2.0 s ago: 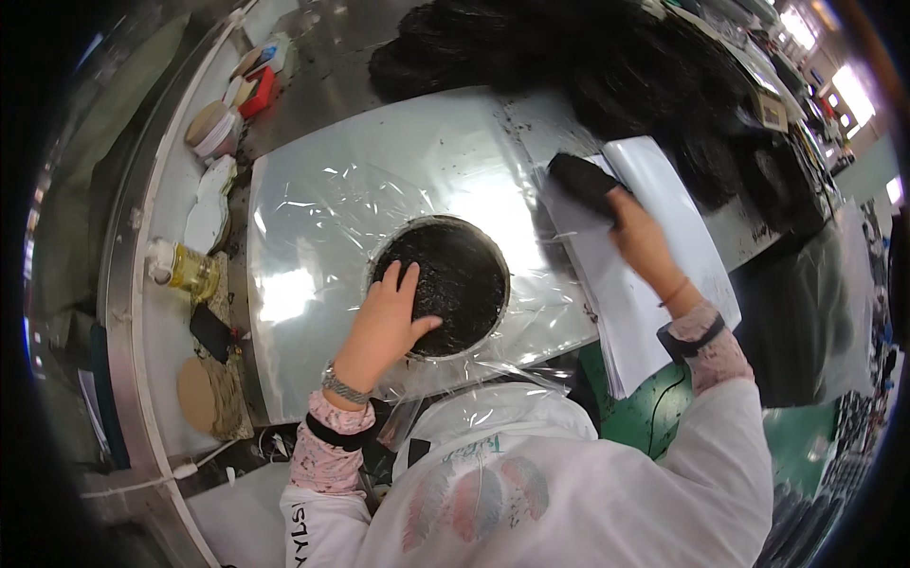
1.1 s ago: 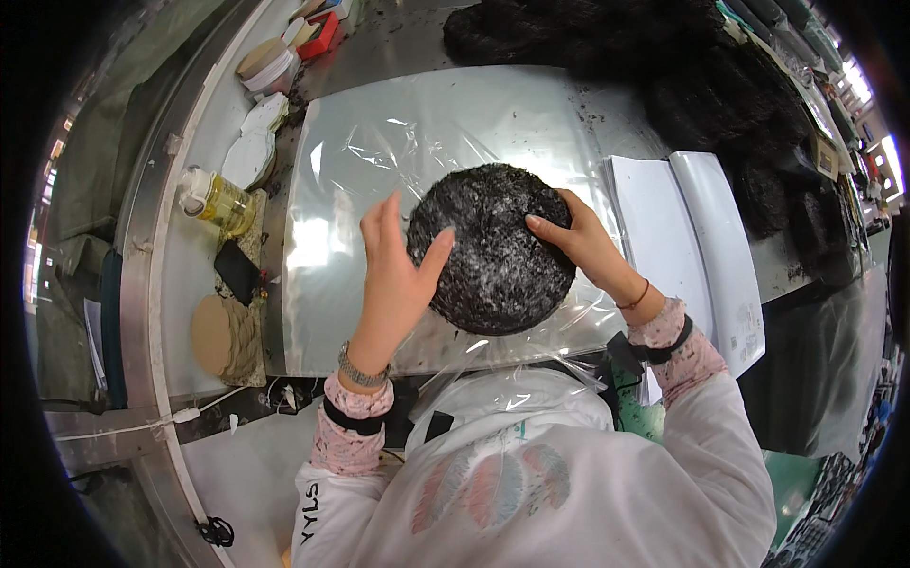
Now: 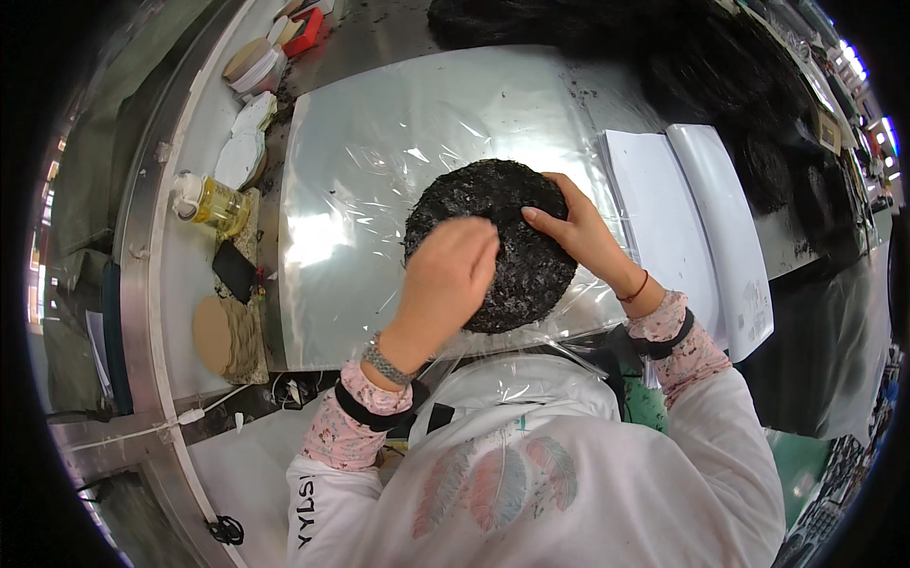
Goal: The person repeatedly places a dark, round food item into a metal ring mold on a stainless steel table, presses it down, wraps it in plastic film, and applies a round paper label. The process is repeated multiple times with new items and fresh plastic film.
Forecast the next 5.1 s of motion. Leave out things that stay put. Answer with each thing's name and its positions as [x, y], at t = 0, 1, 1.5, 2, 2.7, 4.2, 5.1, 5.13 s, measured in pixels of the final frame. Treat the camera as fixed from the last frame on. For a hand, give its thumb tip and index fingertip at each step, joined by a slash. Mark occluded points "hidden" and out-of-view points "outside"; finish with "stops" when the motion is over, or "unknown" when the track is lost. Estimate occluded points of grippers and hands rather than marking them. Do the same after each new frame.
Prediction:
left hand: [491, 242]/[488, 229] [345, 408]/[340, 409] [452, 207]/[433, 172] [493, 268]/[484, 268] [478, 261]/[469, 263] [393, 290]/[379, 277] [531, 425]/[559, 406] [532, 433]/[560, 415]
right hand: [524, 213]/[530, 186] [523, 198]/[514, 168] [494, 194]/[488, 163] [499, 197]/[501, 158] [504, 255]/[497, 239] [473, 278]/[438, 237] unknown

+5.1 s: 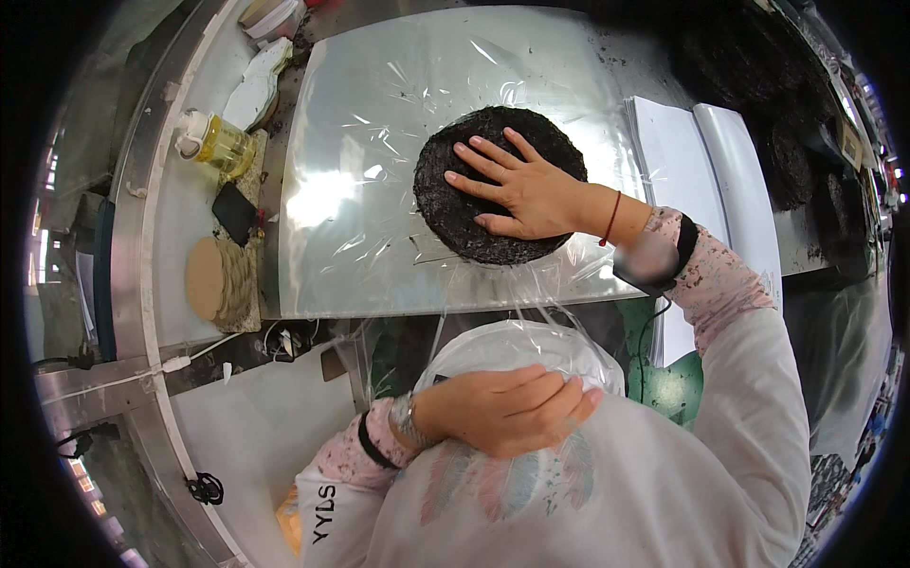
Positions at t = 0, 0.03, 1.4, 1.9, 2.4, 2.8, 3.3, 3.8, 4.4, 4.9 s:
clear plastic film sheet: [495, 213] [495, 213] [520, 199] [527, 197] [523, 214] [520, 224] stops
round white printed label: hidden hidden hidden hidden hidden hidden hidden hidden [778, 277] [769, 295]
left hand: [538, 388]/[571, 369] [538, 397]/[571, 379] [528, 277]/[508, 181] [551, 261]/[524, 197] [531, 232]/[501, 161] [532, 237]/[522, 174] [528, 223]/[511, 170] [547, 256]/[528, 170] [547, 260]/[550, 220] [542, 256]/[548, 215]

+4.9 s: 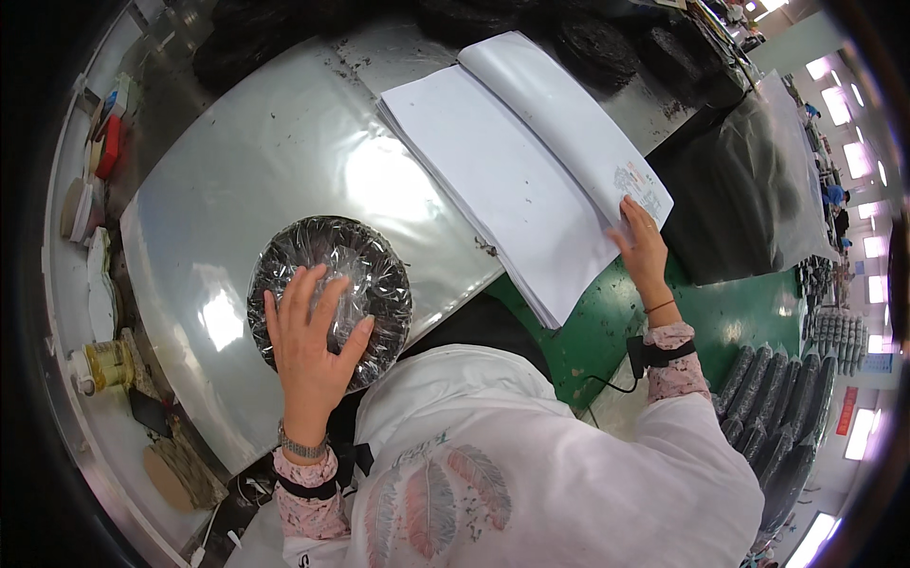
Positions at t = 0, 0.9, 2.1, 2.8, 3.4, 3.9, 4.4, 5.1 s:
metal ring mold: [330, 302] [330, 302] [330, 302] [340, 303] [348, 299] [366, 316] [333, 343] [264, 404]
round dried seaweed cake: [330, 302] [316, 302] [317, 310] [318, 310] [324, 312] [368, 315] [301, 350] [439, 286]
clear plastic film sheet: [330, 302] [316, 302] [316, 310] [318, 310] [323, 313] [367, 315] [317, 361] [439, 286]
round white printed label: [637, 190] [321, 319] [296, 320] [305, 312] [317, 314] [358, 306] [315, 365] [452, 298]
left hand: [361, 322]/[342, 283] [362, 327]/[342, 289] [324, 367]/[308, 332] [244, 302]/[259, 278] [262, 286]/[272, 273] [296, 306]/[281, 279] [248, 432]/[225, 406] [208, 434]/[195, 424]
right hand: [617, 224]/[623, 206] [430, 321]/[378, 264] [320, 342]/[282, 288] [326, 377]/[281, 309] [330, 373]/[283, 313] [354, 366]/[320, 304] [423, 489]/[336, 456] [385, 277]/[341, 266]

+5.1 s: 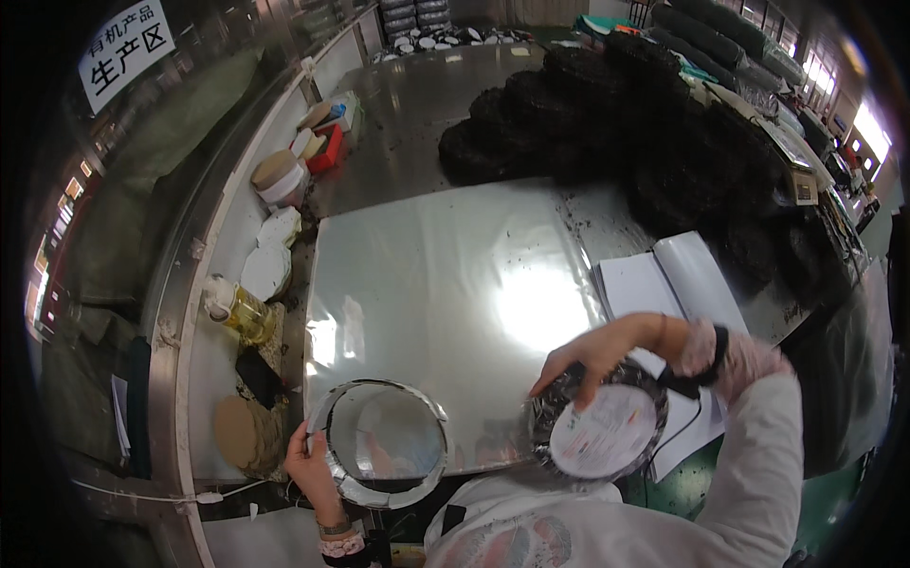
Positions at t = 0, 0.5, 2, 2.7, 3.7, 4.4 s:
metal ring mold: [381, 443] [492, 373] [434, 461] [460, 339] [452, 311] [452, 311]
clear plastic film sheet: [448, 327] [448, 327] [452, 352] [452, 352] [462, 332] [462, 332]
round dried seaweed cake: hidden hidden [731, 291] [731, 291] [743, 246] [709, 236]
left hand: [319, 435]/[309, 420] [441, 431]/[431, 419] [430, 395]/[432, 391] [446, 388]/[446, 380] [325, 421]/[311, 404] [248, 422]/[225, 420]
right hand: [571, 399]/[532, 378] [486, 345]/[461, 309] [495, 492]/[498, 484] [489, 400]/[498, 388] [733, 283]/[757, 242] [714, 301]/[729, 255]

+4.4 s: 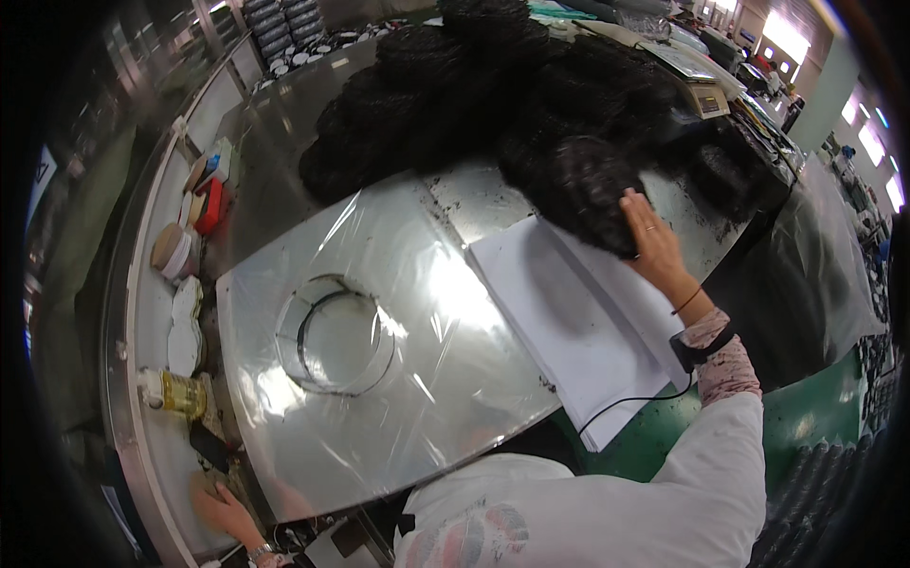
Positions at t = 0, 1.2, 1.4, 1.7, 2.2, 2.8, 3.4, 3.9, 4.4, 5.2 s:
clear plastic film sheet: [370, 341] [370, 341] [370, 341] [370, 341] [370, 341] [370, 341] [370, 341] [370, 341] [370, 341] [404, 392]
round brown-backed paper label: [208, 500] [198, 486] [196, 491] [196, 490] [201, 460] [224, 404] [303, 353] hidden hidden hidden
round dried seaweed cake: [594, 187] [495, 273] [492, 274] [498, 272] [497, 279] [506, 280] [346, 301] [319, 337] [344, 326] [398, 400]
round dried seaweed cake: [591, 199] hidden hidden hidden hidden hidden [494, 273] stops
left hand: [216, 482]/[199, 485] [207, 493]/[203, 490] [202, 495]/[196, 489] [201, 497]/[193, 491] [201, 484]/[191, 476] [231, 430]/[219, 414] [349, 368]/[347, 353] [352, 373]/[297, 317] [372, 367]/[330, 315] [499, 491]/[501, 476]
right hand: [624, 254]/[627, 202] [537, 313]/[515, 265] [535, 314]/[508, 268] [541, 314]/[512, 268] [560, 310]/[523, 272] [564, 322]/[531, 287] [435, 306]/[378, 290] [371, 358]/[325, 295] [387, 348]/[346, 296] [434, 424]/[394, 356]

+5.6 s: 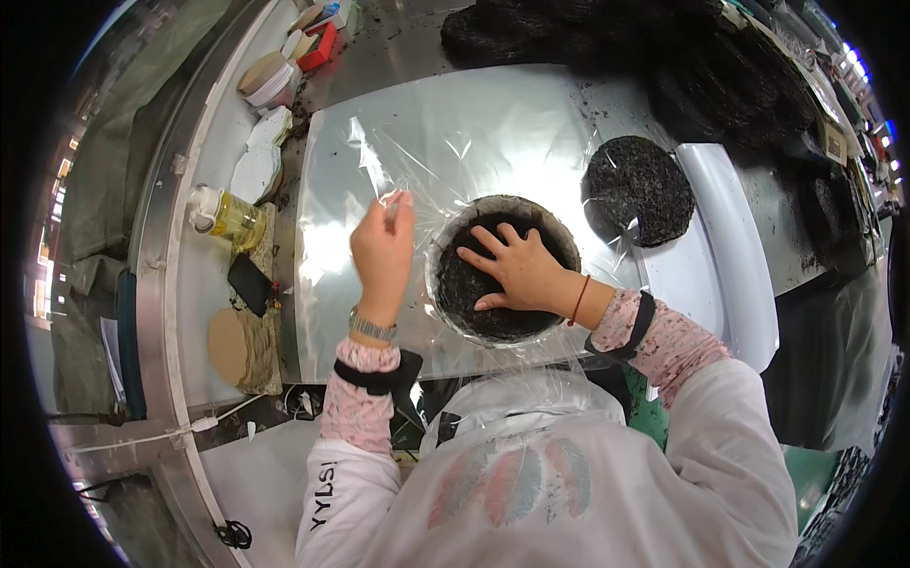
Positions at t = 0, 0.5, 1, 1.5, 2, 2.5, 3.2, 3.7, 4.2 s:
round dried seaweed cake: [637, 192] [637, 192] [638, 190] [599, 153] [593, 126] [564, 172] [495, 281] [488, 284] [491, 288]
round dried seaweed cake: hidden hidden hidden [585, 171] [493, 256] [498, 290] hidden hidden hidden
left hand: [400, 202]/[388, 194] [446, 230]/[421, 198] [542, 336]/[536, 308] [484, 315]/[486, 297] [528, 264]/[517, 203] [448, 246]/[451, 217] [466, 255]/[431, 206] [511, 304]/[501, 281] [512, 316]/[499, 324]
right hand: [479, 307]/[462, 252] [529, 164]/[506, 185] [603, 235]/[609, 167] [635, 241]/[633, 188] [630, 208]/[627, 159] [652, 183]/[617, 174] [535, 250]/[546, 221] [533, 253]/[546, 221] [503, 281]/[500, 274]

